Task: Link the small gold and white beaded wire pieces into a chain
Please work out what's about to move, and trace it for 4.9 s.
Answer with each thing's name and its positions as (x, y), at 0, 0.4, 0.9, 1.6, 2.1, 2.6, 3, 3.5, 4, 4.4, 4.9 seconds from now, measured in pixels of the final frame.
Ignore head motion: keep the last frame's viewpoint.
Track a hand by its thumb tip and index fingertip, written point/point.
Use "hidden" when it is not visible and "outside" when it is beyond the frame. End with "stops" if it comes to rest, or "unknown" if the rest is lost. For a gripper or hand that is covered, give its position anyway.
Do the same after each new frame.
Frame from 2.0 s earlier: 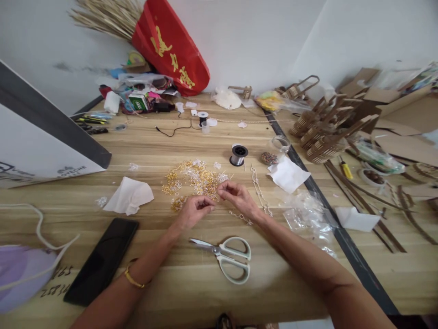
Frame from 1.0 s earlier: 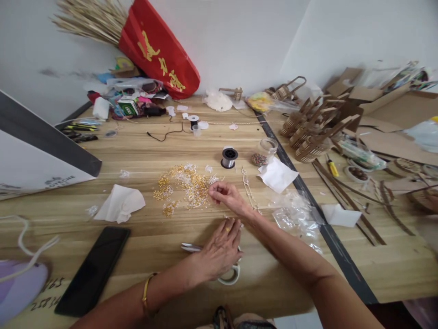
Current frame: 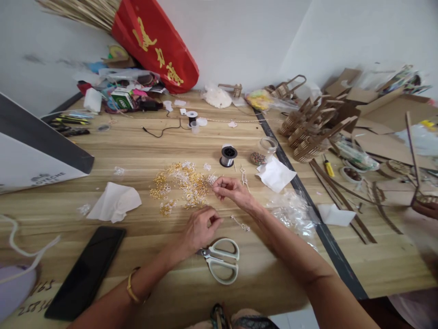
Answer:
small gold and white beaded wire piece: (211, 186) (201, 203) (200, 206) (200, 213) (199, 212) (198, 212) (197, 212) (201, 216) stops
left hand: (220, 219)/(219, 223) (214, 212)/(214, 210) (203, 211)/(205, 214) (201, 213)/(202, 218) (199, 213)/(201, 217) (199, 212)/(199, 218) (198, 212)/(199, 218) (202, 217)/(201, 226) stops
right hand: (213, 189)/(215, 192) (201, 203)/(202, 205) (198, 203)/(200, 206) (237, 195)/(237, 197) (235, 195)/(236, 199) (204, 202)/(206, 203) (219, 211)/(212, 206) (206, 235)/(203, 208) (213, 208)/(206, 190) (215, 187)/(207, 182) (216, 181)/(210, 179)

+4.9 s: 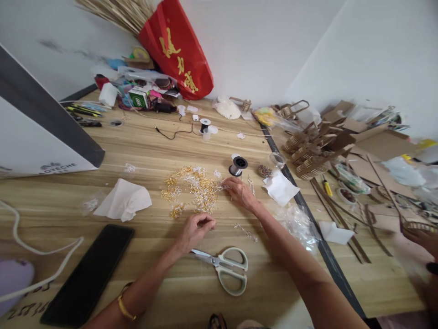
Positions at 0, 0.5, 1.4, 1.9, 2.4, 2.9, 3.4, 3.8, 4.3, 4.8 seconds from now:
right hand: (228, 188)/(222, 185) (228, 194)/(223, 191) (225, 195)/(218, 192) (224, 198)/(217, 193) (221, 200)/(218, 192) (224, 199)/(221, 190) (227, 195)/(224, 189) (225, 195)/(223, 187) (233, 192)/(230, 193) (227, 196)/(227, 198)

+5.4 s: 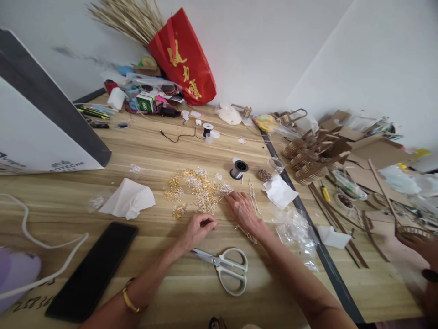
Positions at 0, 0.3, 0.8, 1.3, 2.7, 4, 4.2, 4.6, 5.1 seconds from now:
right hand: (230, 202)/(227, 203) (230, 205)/(226, 205) (226, 204)/(222, 202) (225, 210)/(224, 198) (223, 212)/(223, 199) (219, 223)/(219, 201) (217, 226)/(212, 206) (216, 213)/(215, 197) (210, 201)/(209, 183)

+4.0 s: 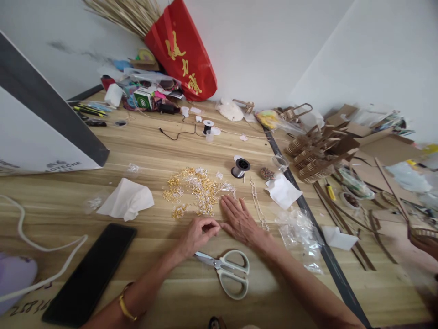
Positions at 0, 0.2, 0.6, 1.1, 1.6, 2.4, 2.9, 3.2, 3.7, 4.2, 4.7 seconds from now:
small gold and white beaded wire piece: (220, 227) (221, 229) (220, 228) (221, 229) (221, 229) (220, 228) (220, 228) (220, 228) (220, 229) (222, 230) (233, 240)
left hand: (220, 228)/(219, 235) (221, 230)/(221, 237) (219, 230)/(220, 236) (220, 231)/(220, 237) (219, 231)/(220, 236) (220, 231)/(220, 238) (219, 231)/(220, 238) (219, 231)/(220, 237) (219, 231)/(220, 237) (221, 232)/(222, 238) (231, 241)/(233, 246)
right hand: (220, 224)/(219, 201) (217, 227)/(212, 207) (217, 214)/(215, 197) (211, 201)/(209, 183) (204, 204)/(200, 188) (199, 209)/(195, 189) (203, 207)/(200, 187) (208, 208)/(207, 188) (204, 206)/(201, 188) (211, 196)/(202, 191) (215, 189)/(211, 189)

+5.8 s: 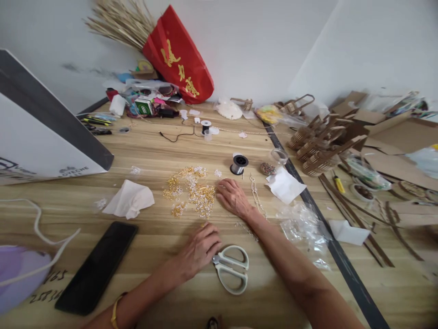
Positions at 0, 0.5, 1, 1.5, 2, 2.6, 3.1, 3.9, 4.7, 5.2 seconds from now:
small gold and white beaded wire piece: (224, 232) (220, 227) (216, 222) (220, 210) stops
left hand: (220, 242)/(222, 247) (214, 239)/(217, 244) (217, 223)/(217, 229) (222, 214)/(222, 218) (219, 212)/(219, 209) (220, 213)/(217, 215) (216, 210)/(213, 212) (208, 212)/(208, 214) (202, 202)/(203, 205) (203, 201)/(203, 204)
right hand: (219, 195)/(214, 190) (216, 200)/(212, 191) (222, 188)/(220, 189) (224, 208)/(220, 205) (224, 208)/(223, 213) (220, 215)/(220, 220) (217, 212)/(218, 214) (223, 212)/(222, 214) stops

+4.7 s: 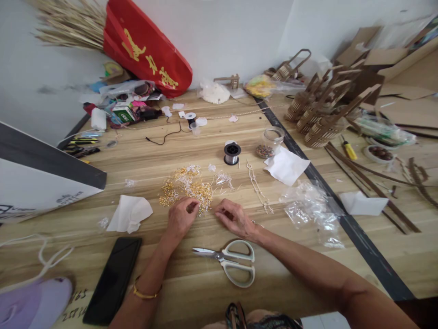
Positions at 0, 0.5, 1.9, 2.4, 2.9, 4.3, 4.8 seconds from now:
left hand: (197, 205)/(199, 206) (198, 203)/(199, 206) (200, 204)/(200, 206) (200, 196)/(199, 199) (199, 195)/(199, 197) (220, 182)/(221, 184) (217, 182)/(221, 181)

